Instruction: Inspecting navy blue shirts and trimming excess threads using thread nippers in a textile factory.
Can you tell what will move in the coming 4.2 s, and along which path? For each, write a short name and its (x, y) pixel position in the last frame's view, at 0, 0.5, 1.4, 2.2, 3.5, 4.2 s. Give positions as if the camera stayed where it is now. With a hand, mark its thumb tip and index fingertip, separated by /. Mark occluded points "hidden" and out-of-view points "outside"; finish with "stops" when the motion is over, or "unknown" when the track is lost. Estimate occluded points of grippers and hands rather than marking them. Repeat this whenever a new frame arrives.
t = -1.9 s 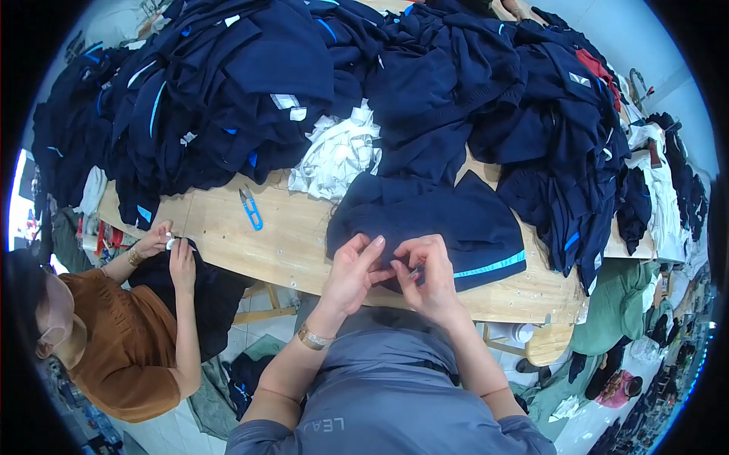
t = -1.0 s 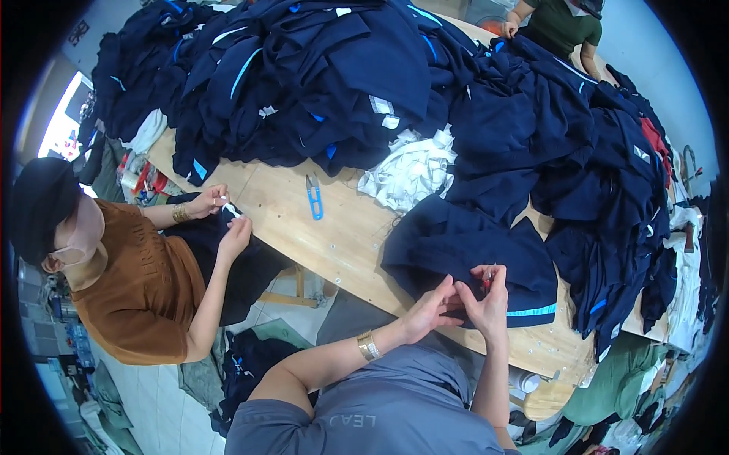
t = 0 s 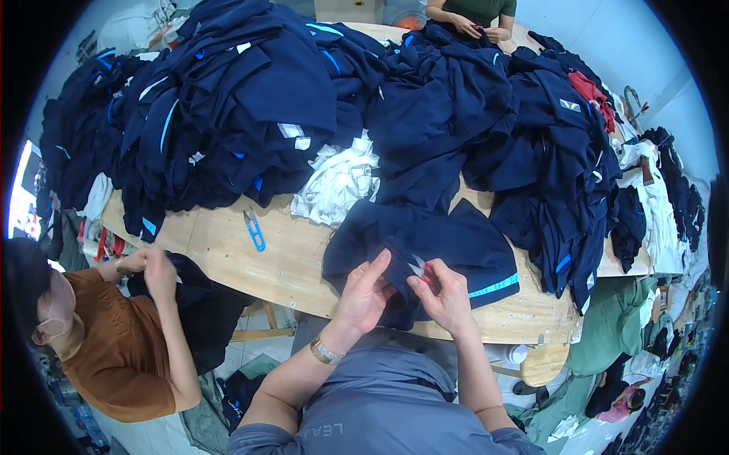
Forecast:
navy garment with light blue stripes: (419, 253) (421, 249) (400, 259) (435, 258) stops
red thread nippers: (424, 273) (427, 270) hidden (507, 246) (479, 244) (494, 231)
left hand: (382, 252)/(398, 253) (390, 257)/(404, 256) (410, 247)/(428, 259) (404, 262)/(401, 241) (429, 263)/(432, 251) (426, 263)/(411, 229)
right hand: (409, 279)/(427, 276) (414, 276)/(433, 276) (472, 238)/(487, 215) (482, 255)/(494, 259) (456, 248)/(469, 252) (453, 232)/(473, 239)

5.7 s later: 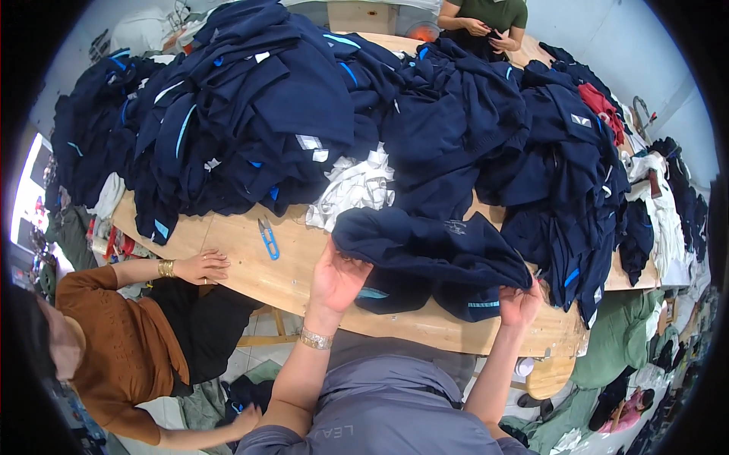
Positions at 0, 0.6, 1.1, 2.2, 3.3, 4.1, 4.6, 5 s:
left hand: (330, 236)/(348, 230) (319, 251)/(336, 253) (319, 257)/(328, 257) (338, 254)/(344, 257) (342, 254)/(344, 254) stops
right hand: (529, 275)/(528, 268) (647, 421)/(617, 434) outside (593, 415)/(565, 433) (596, 394)/(568, 419) (603, 419)/(574, 444) (609, 426)/(576, 451) (604, 428)/(575, 454)

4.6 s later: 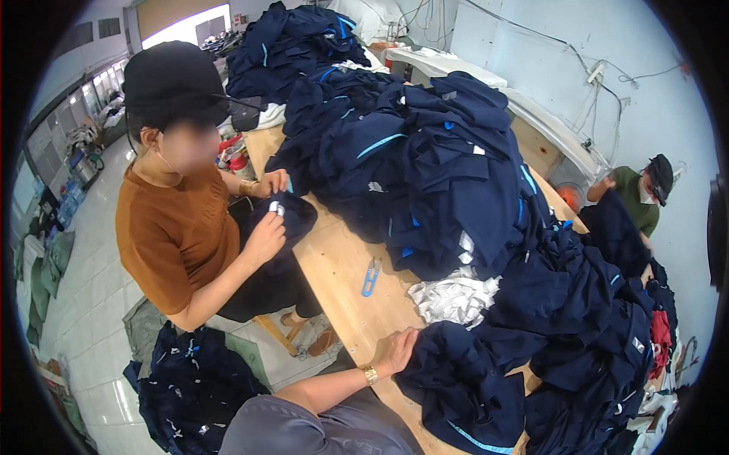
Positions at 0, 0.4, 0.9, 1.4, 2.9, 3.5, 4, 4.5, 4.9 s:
red thread nippers: hidden hidden hidden (552, 420) (476, 411) (472, 402) (502, 426) (482, 411) (440, 405)
left hand: (413, 335)/(413, 335) (414, 332)/(413, 335) (420, 336)/(418, 339) (422, 333)/(419, 339) (428, 367)/(432, 355) (432, 392)/(440, 383) (413, 318)/(424, 309) (386, 338)/(381, 330) (404, 347)/(403, 349)

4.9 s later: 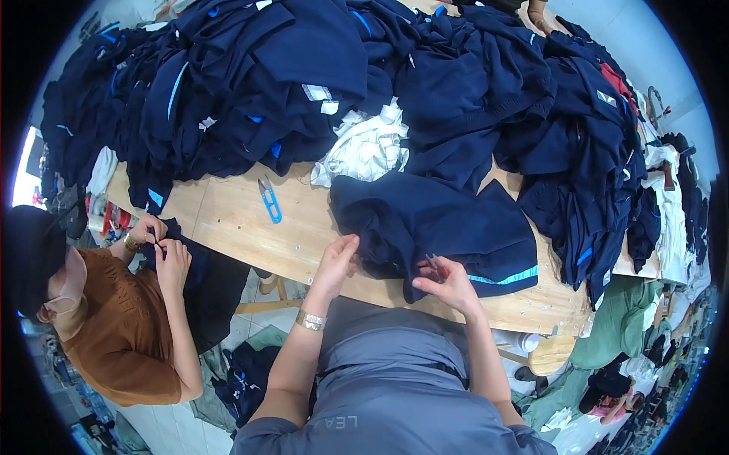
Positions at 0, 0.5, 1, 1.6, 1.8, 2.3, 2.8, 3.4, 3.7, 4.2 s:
navy garment with light blue stripes: (433, 233) (426, 234) (413, 203) (386, 231) (386, 231) (386, 231) (386, 226) (397, 219) (389, 220) (385, 237)
red thread nippers: (435, 268) (546, 248) (516, 240) (482, 232) (438, 234) (415, 250) (421, 279) (402, 250) (435, 230) (452, 206)
left hand: (356, 237)/(358, 238) (322, 235)/(313, 230) (274, 181)/(275, 173) (334, 378)/(332, 366) (316, 407)/(319, 376) (325, 394)/(324, 365) (351, 252)/(369, 254) (348, 241)/(372, 235) (337, 235)/(364, 222) (329, 282)/(339, 285)
right hand: (415, 283)/(422, 269) (530, 245)/(543, 229) (588, 207)/(594, 192) (456, 234)/(456, 235) (422, 239)/(422, 240) (399, 255)/(401, 250) (405, 265)/(402, 257) (375, 244)/(383, 242) (404, 235)/(404, 240) (433, 202)/(444, 185)

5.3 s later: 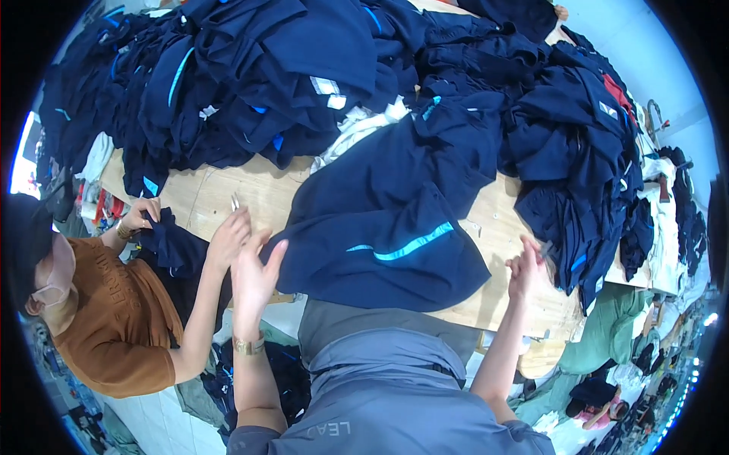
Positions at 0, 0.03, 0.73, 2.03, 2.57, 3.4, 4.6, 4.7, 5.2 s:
navy garment with light blue stripes: (382, 222) (381, 221) (391, 208) (397, 197) (395, 190) (391, 192) (372, 216) (374, 215) (384, 201)
red thread nippers: (541, 254) (536, 248) (485, 234) (502, 231) (436, 243) (442, 242) (417, 251) (415, 252) (438, 282)
left hand: (284, 246)/(268, 236) (293, 241)/(278, 229) (447, 241)/(451, 228) (410, 208)/(410, 212) (411, 213)/(408, 213) (417, 216)/(414, 215) (373, 270)/(364, 274) (375, 262)/(370, 270) (379, 236)/(388, 236)
right hand: (525, 243)/(523, 238) (519, 240)/(517, 235) (469, 233)/(467, 234) (489, 225)/(472, 226) (423, 247)/(444, 247) (430, 245)/(453, 247) (423, 255)/(437, 251) (401, 269)/(412, 256) (421, 282)/(435, 274)

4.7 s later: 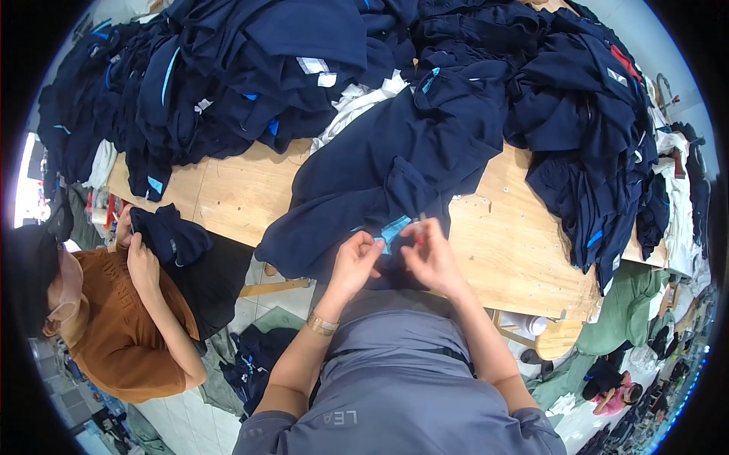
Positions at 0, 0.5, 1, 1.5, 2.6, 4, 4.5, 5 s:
navy garment with light blue stripes: (376, 193) (383, 178) (390, 176) (393, 174) (396, 175) (412, 191) (422, 204) (422, 217)
red thread nippers: (420, 230) (445, 260) (446, 247) (494, 211) (482, 219) (514, 145) (475, 210) (411, 297)
left hand: (380, 242)/(376, 250) (379, 214)/(388, 214) (393, 215)/(401, 223) (395, 216)/(403, 221) (404, 224)/(405, 222) (327, 212)/(304, 192) (319, 214)/(297, 198) (488, 211)/(483, 186)
right hand: (407, 248)/(418, 234) (427, 261)/(441, 252) (430, 240)/(439, 232) (464, 221)/(477, 222) (444, 235)/(460, 231) (497, 154)/(508, 150) (540, 202)/(556, 205) (417, 303)/(427, 291)

